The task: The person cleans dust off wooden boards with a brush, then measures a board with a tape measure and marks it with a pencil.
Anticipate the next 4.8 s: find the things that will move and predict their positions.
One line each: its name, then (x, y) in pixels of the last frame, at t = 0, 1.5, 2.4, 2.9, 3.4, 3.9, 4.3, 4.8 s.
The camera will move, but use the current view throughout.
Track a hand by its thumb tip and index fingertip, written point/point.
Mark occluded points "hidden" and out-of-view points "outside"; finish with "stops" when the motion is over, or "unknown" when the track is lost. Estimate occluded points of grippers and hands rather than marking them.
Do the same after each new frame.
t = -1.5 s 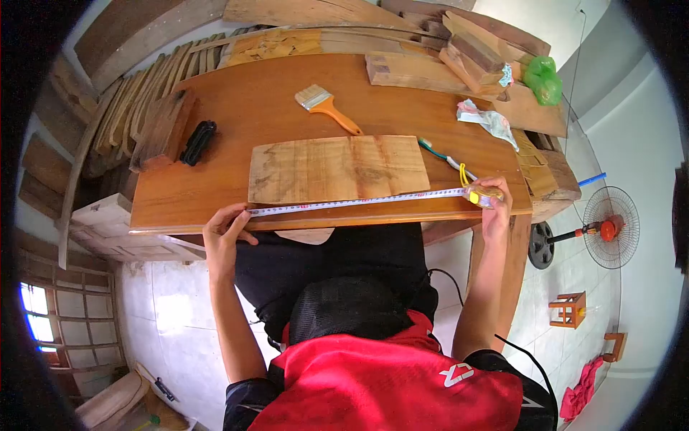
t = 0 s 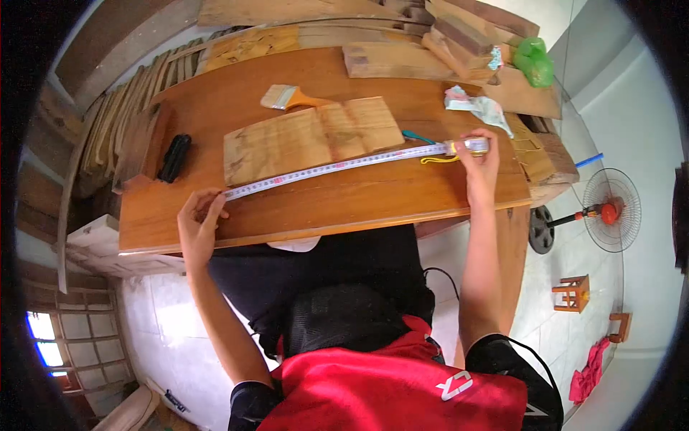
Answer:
yellow tape measure: (470, 145) (471, 145) (470, 114) (464, 128) (461, 124) (454, 126) (457, 70) (314, 10)
left hand: (222, 196)/(220, 193) (226, 201)/(222, 187) (216, 181)/(216, 174) (221, 187)/(220, 174) (221, 187)/(219, 176) (221, 189)/(219, 180) (200, 167)/(200, 158) (212, 278)/(208, 278)
right hand: (455, 144)/(473, 132) (452, 142)/(470, 131) (458, 109)/(475, 104) (452, 117)/(469, 115) (451, 115)/(466, 113) (450, 116)/(465, 112) (448, 64)/(462, 61) (310, 15)/(318, 4)

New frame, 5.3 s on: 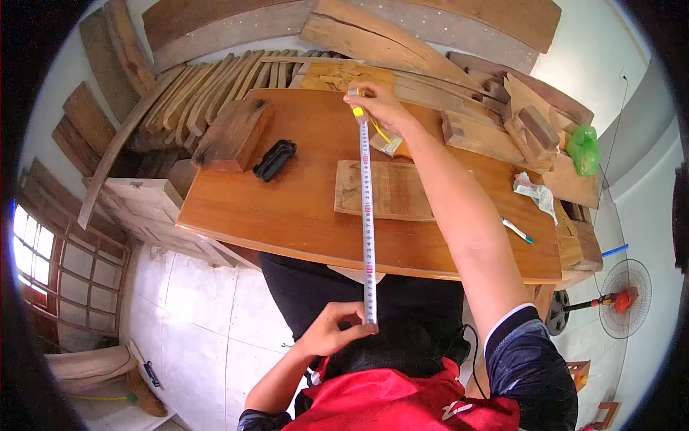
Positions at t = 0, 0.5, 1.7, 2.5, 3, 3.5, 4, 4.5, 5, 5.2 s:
yellow tape measure: (357, 101) (347, 124) (337, 108) (335, 108) (336, 108) (350, 100) (506, 149) (517, 173) stops
left hand: (369, 330)/(367, 330) (357, 344)/(351, 346) (338, 269)/(345, 286) (336, 265)/(347, 287) (333, 265)/(346, 285) (342, 272)/(346, 289) (317, 187)/(319, 185) (333, 150)/(330, 147) stops
right hand: (346, 99)/(349, 92) (343, 137)/(343, 115) (333, 111)/(341, 92) (334, 110)/(341, 92) (335, 110)/(344, 93) (346, 107)/(360, 83) (494, 142)/(517, 132) (506, 165)/(521, 165) stops

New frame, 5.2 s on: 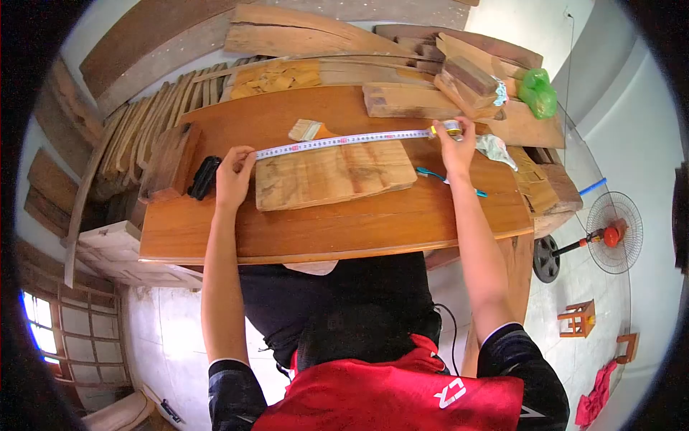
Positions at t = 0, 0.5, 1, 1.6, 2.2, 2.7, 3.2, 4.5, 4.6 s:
yellow tape measure: (448, 128) (447, 128) (446, 127) (446, 128) (445, 128) (444, 127) (443, 126) (476, 209) (482, 224)
left hand: (253, 154)/(252, 152) (254, 154)/(251, 153) (253, 154)/(252, 153) (254, 156)/(252, 156) (255, 156)/(253, 157) (255, 156)/(254, 157) (256, 157)/(254, 156) (271, 85)/(274, 71) (324, 185)/(315, 136)
right hand: (435, 121)/(456, 119) (434, 121)/(456, 119) (434, 122)/(454, 119) (435, 121)/(455, 118) (434, 122)/(454, 119) (435, 121)/(453, 118) (439, 121)/(455, 116) (463, 210)/(475, 198) (471, 221)/(482, 204)

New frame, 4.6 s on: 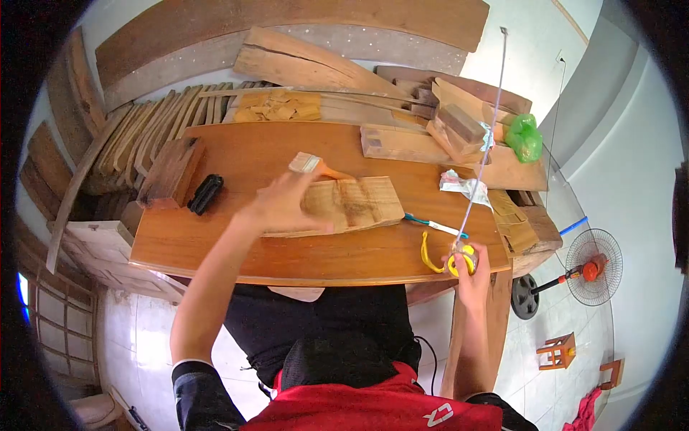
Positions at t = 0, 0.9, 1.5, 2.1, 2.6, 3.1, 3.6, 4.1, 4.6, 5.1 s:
yellow tape measure: (463, 260) (412, 254) (406, 254) (406, 256) (407, 257) (407, 257) (407, 258) (416, 244) (400, 242) (404, 244)
short light wooden board: (332, 205) (297, 234) (297, 235) (298, 234) (298, 233) (298, 233) (297, 233) (308, 228) (296, 230) (296, 230)
left hand: (322, 216)/(318, 170) (289, 274)/(276, 223) stops
right hand: (453, 257)/(464, 242) (399, 254)/(409, 243) (390, 253)/(405, 240) (390, 253)/(406, 242) (391, 254)/(407, 243) (391, 254)/(408, 243) (391, 255)/(408, 242) (405, 251)/(412, 232) (391, 255)/(397, 233) (396, 256)/(405, 235)

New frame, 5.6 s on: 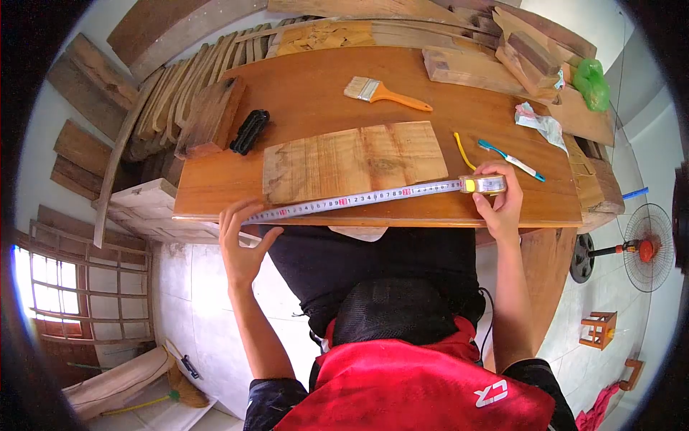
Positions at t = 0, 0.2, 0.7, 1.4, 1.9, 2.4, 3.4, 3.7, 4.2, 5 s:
yellow tape measure: (484, 184) (485, 185) (485, 184) (487, 183) (488, 184) (488, 183) (489, 172) stops
right hand: (474, 196)/(486, 172) (475, 196)/(486, 173) (474, 195)/(487, 172) (477, 192)/(490, 171) (478, 193)/(491, 173) (478, 193)/(491, 170) (477, 178)/(494, 152) stops

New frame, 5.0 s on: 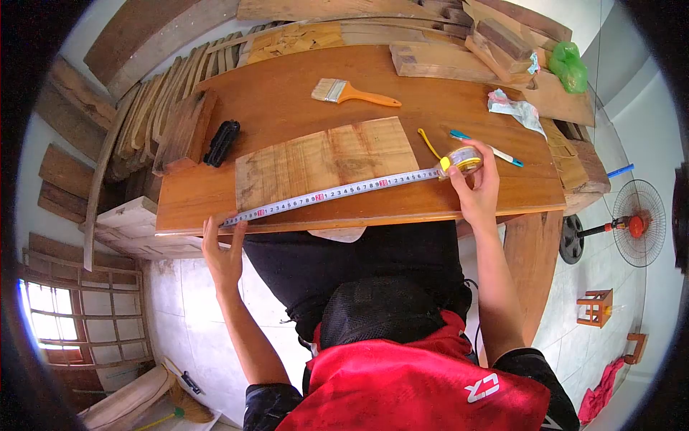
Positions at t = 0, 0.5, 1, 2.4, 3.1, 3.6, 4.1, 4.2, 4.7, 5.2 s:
yellow tape measure: (462, 162) (461, 160) (461, 158) (460, 156) (459, 154) (459, 154) (458, 154) (458, 153) (457, 173) (459, 182)
right hand: (450, 169)/(467, 140) (450, 167)/(466, 139) (451, 165)/(467, 138) (451, 163)/(466, 136) (453, 161)/(466, 135) (453, 161)/(465, 135) (453, 160)/(465, 134) (453, 160)/(465, 134) (452, 187)/(467, 155) (452, 191)/(473, 171)

